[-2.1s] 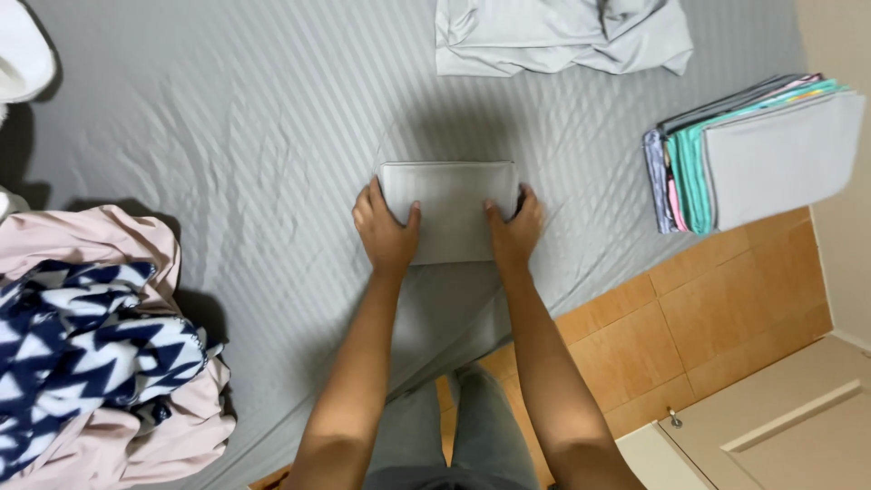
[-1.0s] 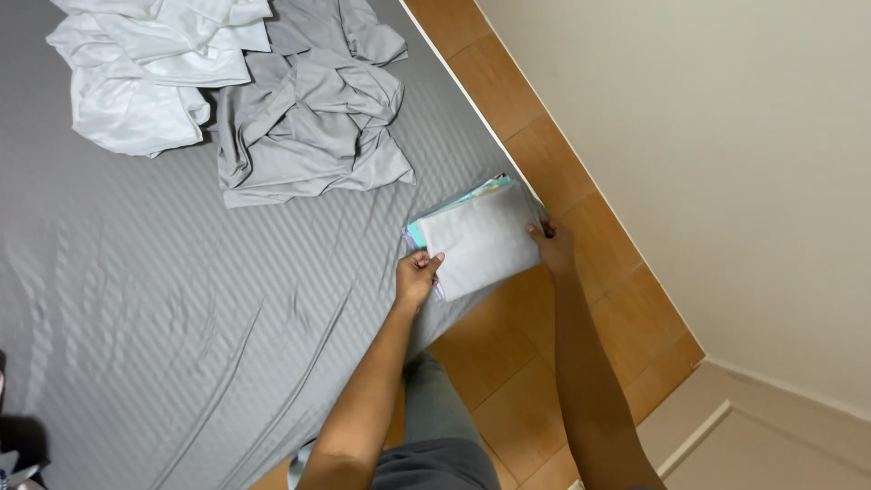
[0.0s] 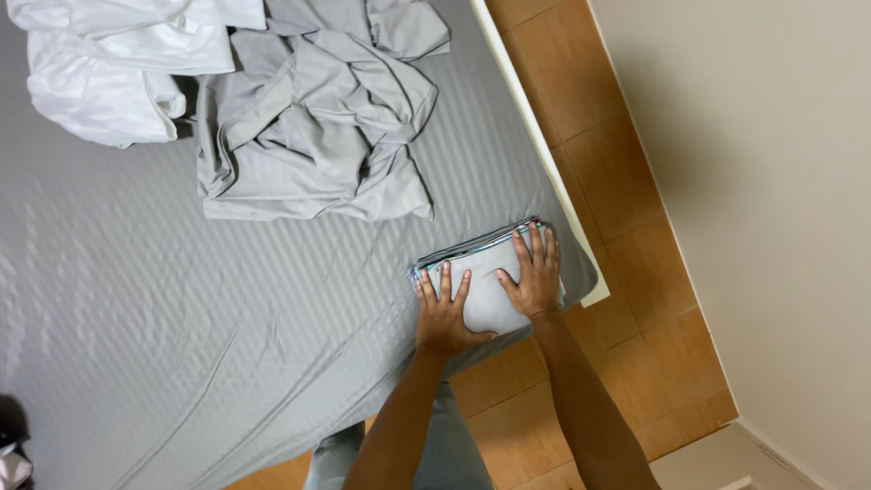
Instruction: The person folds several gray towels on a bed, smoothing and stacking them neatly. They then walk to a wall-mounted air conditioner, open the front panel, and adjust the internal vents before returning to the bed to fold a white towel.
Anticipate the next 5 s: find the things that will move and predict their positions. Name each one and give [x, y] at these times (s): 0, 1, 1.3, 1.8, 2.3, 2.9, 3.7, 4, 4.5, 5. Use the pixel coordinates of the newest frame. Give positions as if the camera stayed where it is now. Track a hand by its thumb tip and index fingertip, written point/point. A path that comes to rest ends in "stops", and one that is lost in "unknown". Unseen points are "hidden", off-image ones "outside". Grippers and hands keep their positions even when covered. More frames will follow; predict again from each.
folded gray pillowcase: [487, 289] [479, 451] stops
gray striped pillowcase: [313, 139] [265, 188] [227, 445] outside outside outside outside outside outside outside
left hand: [494, 335]/[465, 271] [241, 454]/[178, 415] outside outside outside outside outside unknown
right hand: [494, 270]/[515, 231] [304, 308]/[327, 257] outside outside outside outside outside unknown

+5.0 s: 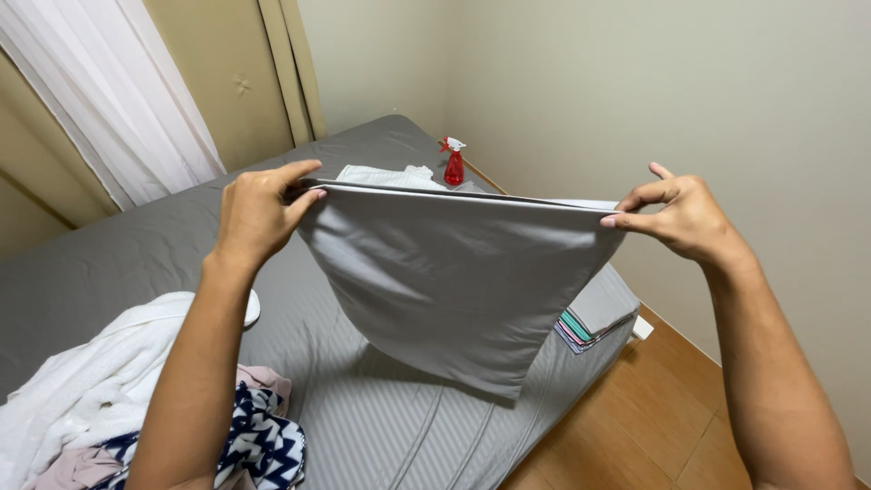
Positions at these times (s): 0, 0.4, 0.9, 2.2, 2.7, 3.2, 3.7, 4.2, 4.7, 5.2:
gray striped pillowcase: [449, 283] [438, 279] [443, 280] [424, 369] [409, 370] [412, 379] [405, 356] [397, 252] [448, 317] [442, 383]
left hand: [323, 195]/[318, 171] [311, 176]/[306, 171] [311, 197]/[307, 194] outside [347, 420]/[334, 420] [322, 314]/[312, 321] [315, 294]/[312, 297] [261, 165]/[260, 165] [306, 390]/[305, 381] outside
right hand: [611, 222]/[622, 221] [590, 236]/[601, 229] [605, 213]/[613, 202] [562, 444]/[556, 432] [532, 421]/[532, 406] [458, 285]/[460, 278] [452, 260]/[454, 258] [489, 132]/[493, 129] [634, 306]/[631, 301] [577, 479]/[573, 477]

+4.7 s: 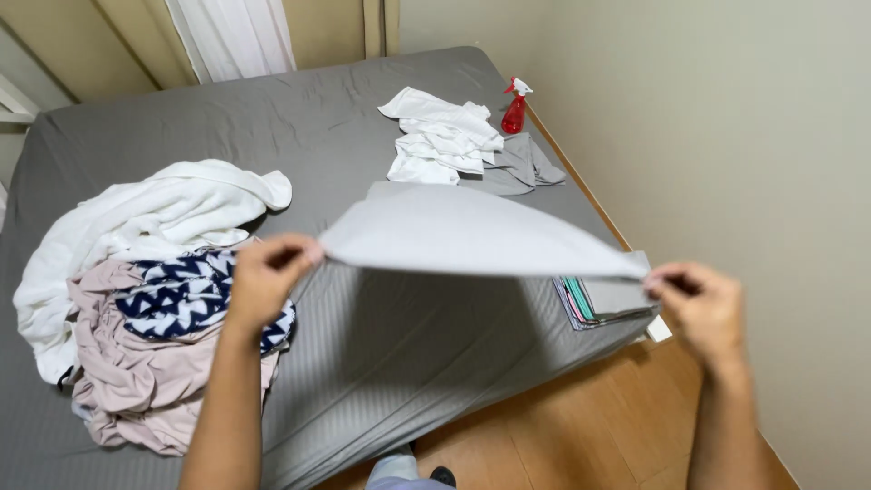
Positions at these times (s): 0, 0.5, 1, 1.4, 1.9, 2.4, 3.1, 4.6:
gray striped pillowcase: [463, 234] [444, 317] [444, 332] [443, 307] [450, 273] [447, 281] [450, 285] [453, 271]
left hand: [317, 257]/[318, 250] [349, 412]/[347, 411] [343, 431]/[340, 430] [349, 319]/[349, 320] [381, 229]/[380, 232] [380, 236]/[378, 238] [389, 240]/[385, 239] [378, 321]/[378, 311]
right hand: [653, 281]/[652, 276] [543, 441]/[539, 438] [537, 469]/[538, 468] [553, 345]/[556, 342] [531, 247]/[533, 246] [513, 245]/[516, 244] [514, 252]/[520, 252] [540, 328]/[537, 319]

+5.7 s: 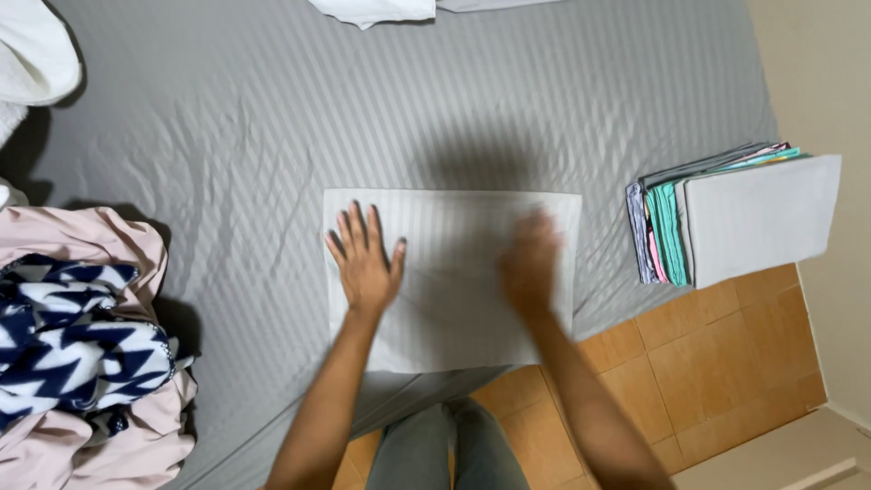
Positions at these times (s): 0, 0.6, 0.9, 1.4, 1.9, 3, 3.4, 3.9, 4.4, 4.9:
gray striped pillowcase: [452, 278] [452, 278] [449, 262] [445, 275] [419, 305] [490, 269] [485, 259] [508, 282] [546, 310] [505, 333]
left hand: [402, 243]/[367, 208] [358, 325]/[322, 307] [339, 333]/[334, 345] [334, 362]/[338, 370] [334, 386]/[339, 389] [539, 385]/[532, 383] [543, 361]/[541, 356] [565, 226]/[562, 198] [554, 235]/[549, 207] [400, 277]/[392, 268]
right hand: [502, 249]/[522, 217] [558, 302]/[592, 278] [551, 333]/[554, 340] [428, 278]/[428, 258] [324, 207]/[327, 202] [547, 180]/[545, 160] [540, 177]/[543, 160] [557, 307]/[570, 307] [589, 371]/[597, 369] [602, 303]/[608, 282]

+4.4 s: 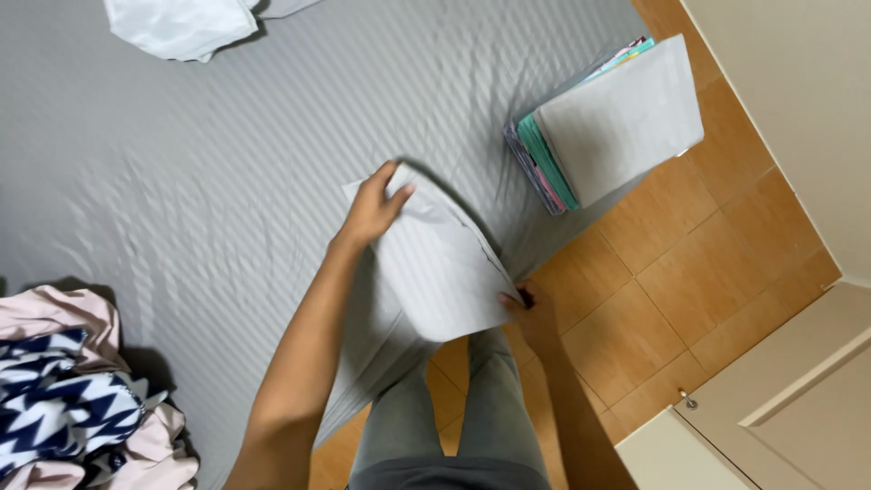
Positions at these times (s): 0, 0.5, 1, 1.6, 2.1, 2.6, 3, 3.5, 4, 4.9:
gray striped pillowcase: [438, 256] [403, 286] [386, 258] [393, 263] [388, 241] [390, 244] [339, 153] [392, 211] [398, 205] [394, 195]
left hand: [412, 188]/[403, 164] [299, 267]/[289, 261] [301, 234]/[297, 232] [311, 324]/[313, 317] [296, 217]/[295, 215] [292, 220]/[295, 218] [251, 242]/[251, 235] [339, 292]/[336, 283] [353, 207]/[322, 182] [356, 244]/[312, 233]
right hand: [502, 298]/[510, 294] [476, 233]/[480, 213] [443, 194]/[449, 187] [489, 275]/[487, 268] [448, 178]/[452, 173] [449, 176]/[450, 163] [475, 157]/[472, 146] [481, 243]/[476, 230] [359, 190]/[358, 153] [471, 205]/[487, 173]

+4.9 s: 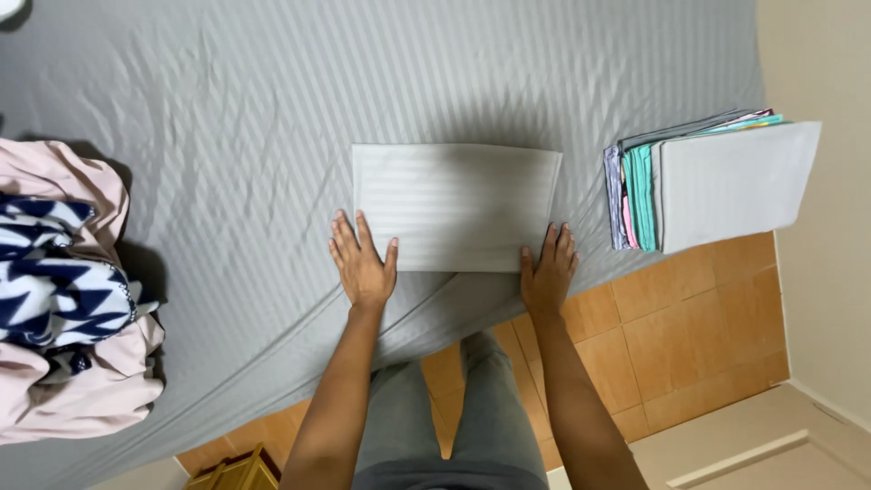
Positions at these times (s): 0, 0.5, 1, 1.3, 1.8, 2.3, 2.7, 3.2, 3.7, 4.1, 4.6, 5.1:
gray striped pillowcase: [455, 207] [457, 200] [460, 209] [436, 225] [428, 206] [429, 205] [448, 225] [462, 270] [454, 272] [435, 244] [434, 234] [434, 241]
left hand: [395, 240]/[356, 211] [518, 259]/[514, 258] [496, 290]/[475, 287] [430, 286]/[436, 287] [401, 248]/[410, 261] [426, 254]/[428, 266] [436, 271]/[433, 262] [456, 352]/[456, 335] [451, 357]/[450, 339] [400, 272]/[395, 278] [385, 245]/[381, 255] [445, 270]/[406, 243]
right hand: [525, 248]/[554, 224] [541, 157]/[553, 141] [553, 194]/[560, 170] [504, 188]/[488, 172] [410, 150]/[421, 145] [432, 164]/[445, 155] [490, 211]/[490, 205] [555, 308]/[524, 302] [537, 315]/[517, 307] [471, 211]/[471, 212] [463, 182]/[477, 200] [436, 261]/[432, 232]

